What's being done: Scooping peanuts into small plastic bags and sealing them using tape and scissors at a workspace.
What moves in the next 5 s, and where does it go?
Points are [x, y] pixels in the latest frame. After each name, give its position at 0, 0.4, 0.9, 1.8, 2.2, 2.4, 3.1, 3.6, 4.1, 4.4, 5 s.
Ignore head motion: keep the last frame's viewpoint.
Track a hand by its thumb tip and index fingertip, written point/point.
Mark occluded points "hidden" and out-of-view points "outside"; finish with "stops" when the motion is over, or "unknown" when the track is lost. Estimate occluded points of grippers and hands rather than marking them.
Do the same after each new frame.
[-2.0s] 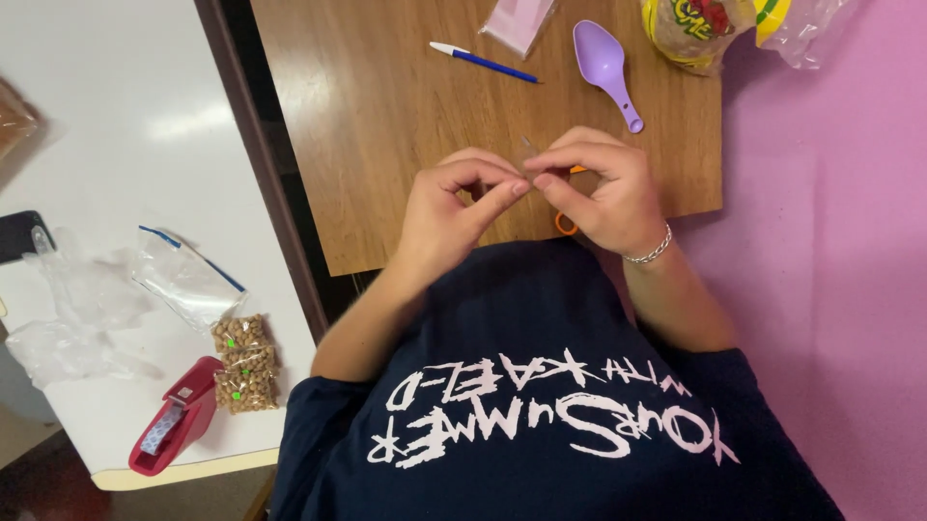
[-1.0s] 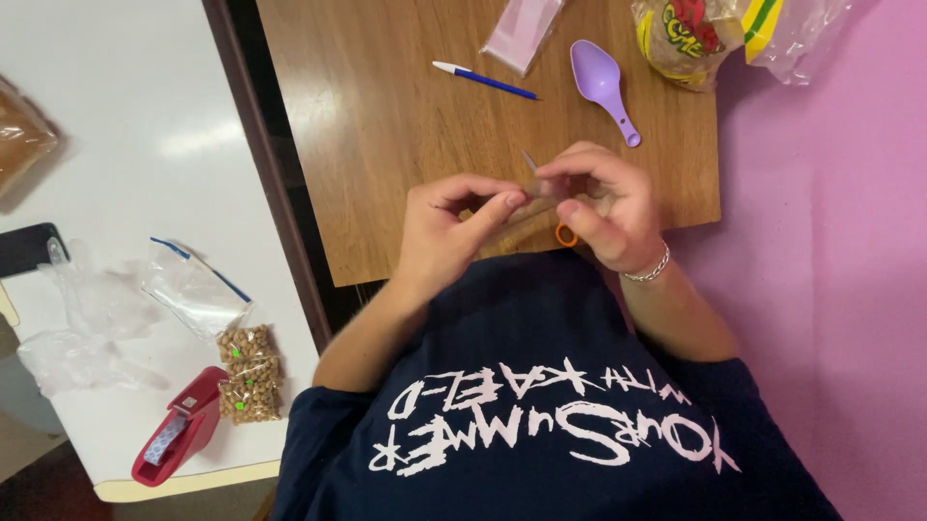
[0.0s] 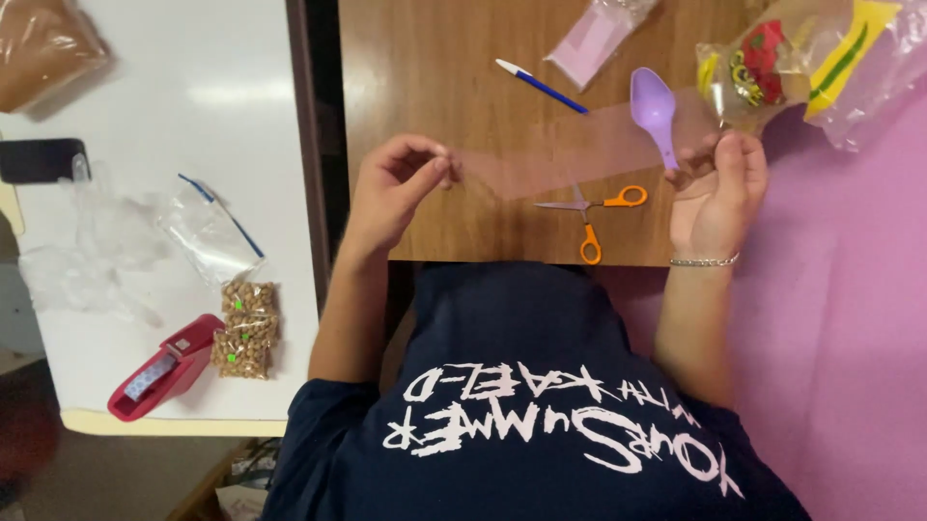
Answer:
small clear plastic bag: [579, 149] [514, 148] [514, 195] [535, 205] [540, 204] [544, 200] [564, 198] [580, 204] [632, 194] [687, 186] [679, 273]
left hand: [445, 160]/[445, 156] [446, 138]/[403, 89] [527, 198]/[512, 135] [538, 210]/[537, 159] [539, 211]/[543, 166] [540, 208]/[544, 164] [557, 205]/[567, 167] [570, 212]/[587, 187] [576, 216]/[580, 203] [588, 227]/[586, 214] [668, 270]/[676, 234]
right hand: [727, 140]/[728, 143] [620, 180]/[634, 145] [535, 200]/[534, 159] [546, 215]/[548, 206] [546, 214]/[551, 195] [554, 213]/[562, 193] [571, 217]/[580, 202] [584, 223]/[588, 212] [691, 199]/[694, 194] [792, 167]/[792, 162] [695, 264]/[697, 259]

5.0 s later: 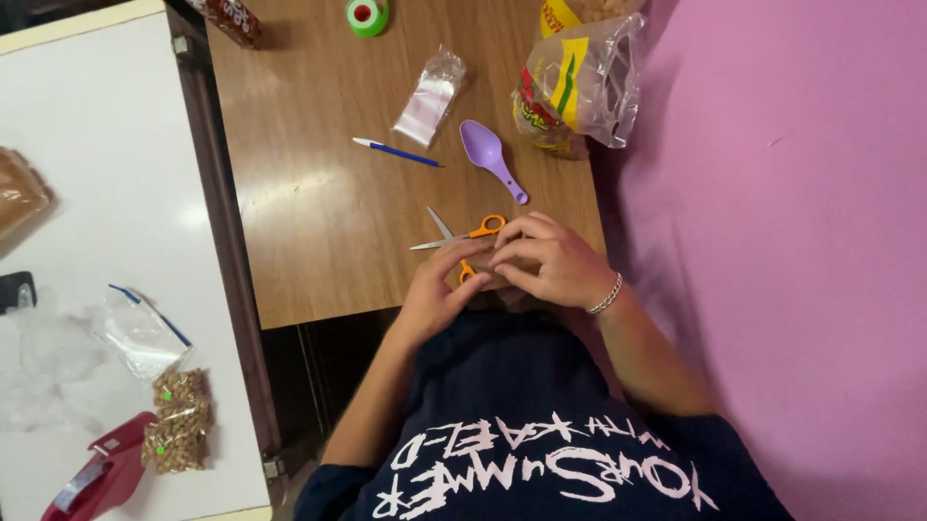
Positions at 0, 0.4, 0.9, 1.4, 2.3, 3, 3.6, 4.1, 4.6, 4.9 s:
small clear plastic bag: [495, 278] [463, 253] [442, 221] [483, 189] [469, 183] [448, 152] [451, 155] [456, 164] [458, 168] [459, 172]
purple plastic scoop: [488, 155] [486, 151] [533, 197] [605, 87] [596, 104] [607, 193] [543, 212] [547, 211] [536, 220] [543, 215]
left hand: [492, 278]/[491, 245] [454, 250]/[456, 244] [448, 191]/[444, 187] [531, 154]/[530, 145] [503, 131]/[502, 124] [457, 154]/[451, 138] [460, 171]/[464, 163] [457, 173]/[466, 172] [465, 178]/[473, 174] [463, 181]/[472, 180]
right hand: [498, 266]/[497, 261] [490, 191]/[489, 175] [543, 223]/[553, 187] [621, 97]/[612, 89] [612, 115]/[614, 100] [608, 216]/[630, 187] [553, 227]/[560, 193] [555, 230]/[562, 196] [547, 235]/[551, 200] [554, 235]/[559, 201]

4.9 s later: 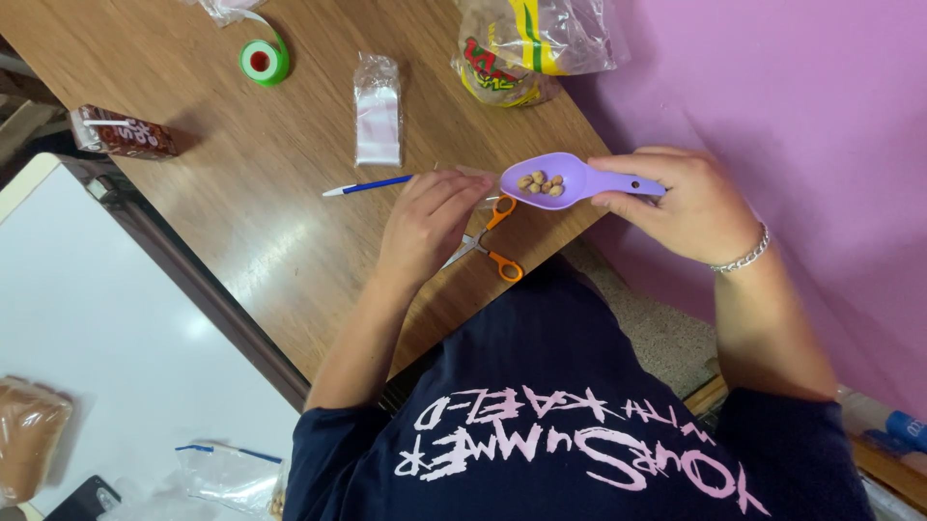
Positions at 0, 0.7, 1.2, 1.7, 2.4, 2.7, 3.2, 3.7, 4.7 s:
small clear plastic bag: [472, 188] [479, 202] [487, 204] [489, 210] [497, 230] [495, 225] [495, 219] [504, 224] [505, 157]
purple plastic scoop: [569, 181] [558, 195] [559, 182] [548, 197] [536, 191] [536, 191] [575, 118] [525, 152] [630, 45]
left hand: [480, 194]/[490, 190] [486, 199]/[494, 188] [490, 203]/[499, 194] [501, 210]/[509, 184] [512, 207]/[495, 173] [509, 209]/[491, 173] [509, 218]/[484, 165] [510, 227]/[481, 161] [506, 207]/[501, 197]
right hand: [601, 200]/[590, 164] [583, 209]/[570, 173] [595, 196]/[576, 163] [576, 207]/[558, 174] [603, 211]/[549, 202] [619, 202]/[555, 206] [630, 138]/[608, 149] [530, 195]/[554, 168] [558, 123]/[620, 129]

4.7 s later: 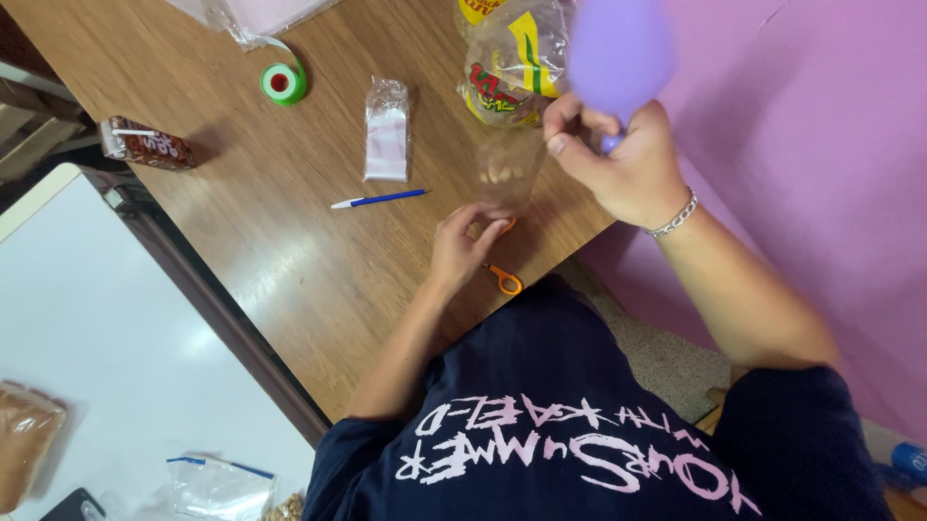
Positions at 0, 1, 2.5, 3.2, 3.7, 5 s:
small clear plastic bag: [507, 171] [504, 189] [455, 206] [472, 184] [474, 188] [464, 201]
purple plastic scoop: [620, 65] [614, 60] [634, 69] [529, 63] [529, 73] [567, 184]
left hand: [507, 221]/[502, 212] [481, 176]/[474, 179] [440, 188]/[430, 189] [492, 144]/[489, 143] [492, 143]/[493, 145] [467, 197]/[460, 190]
right hand: [556, 135]/[613, 140] [574, 130]/[624, 141] [660, 67]/[677, 68] [559, 70]/[579, 93] [550, 76]/[547, 84] [620, 179]/[605, 168]

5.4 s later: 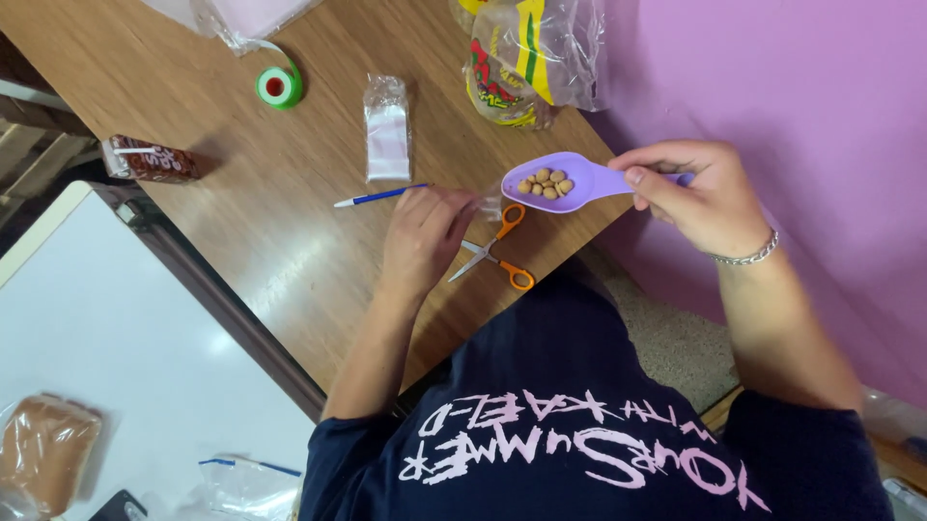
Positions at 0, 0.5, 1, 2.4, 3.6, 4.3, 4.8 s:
small clear plastic bag: [477, 211] [478, 212] [477, 215] [482, 224] [474, 232] [472, 234] [478, 238]
purple plastic scoop: [577, 182] [580, 193] [571, 194] [573, 203] [549, 225] [545, 221] [535, 230]
left hand: [476, 204]/[472, 199] [482, 207]/[479, 198] [482, 210]/[482, 202] [482, 219]/[489, 209] [494, 233]/[498, 208] [482, 226]/[491, 225] [496, 245]/[494, 217]
right hand: [629, 173]/[612, 165] [629, 182]/[611, 174] [621, 186]/[604, 176] [618, 197]/[600, 185] [582, 226]/[569, 221] [581, 224]/[566, 220] [565, 240]/[552, 231]

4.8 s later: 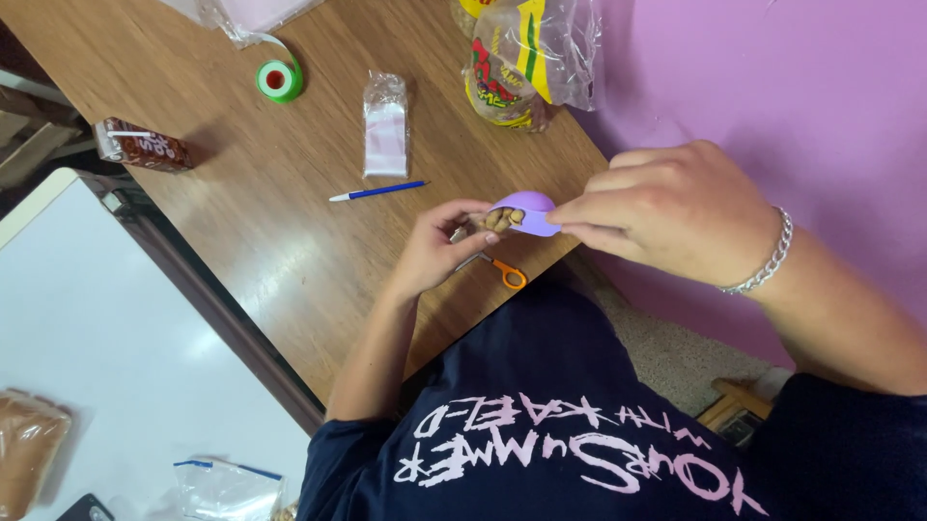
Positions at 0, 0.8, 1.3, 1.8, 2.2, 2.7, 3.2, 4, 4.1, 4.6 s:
small clear plastic bag: [478, 232] [467, 216] [467, 218] [474, 216] [468, 208] [440, 208] [454, 226] [456, 217] stops
purple plastic scoop: [539, 216] [548, 186] [562, 123] [495, 168] [518, 128] [613, 38] [553, 56] [521, 59] [513, 61] [562, 46]
left hand: [495, 239]/[494, 210] [483, 225]/[474, 201] [481, 213]/[478, 201] [495, 233]/[468, 179] [457, 196]/[463, 183] [422, 203]/[425, 194] [446, 218]/[438, 215] [451, 196]/[449, 196] stops
right hand: [568, 225]/[555, 217] [604, 209]/[607, 184] [569, 189]/[548, 170] [509, 191]/[518, 190] [535, 159]/[527, 130] [646, 71]/[638, 53] [564, 75]/[574, 56] [558, 57]/[555, 79] [564, 68]/[557, 84] [601, 56]/[590, 56]

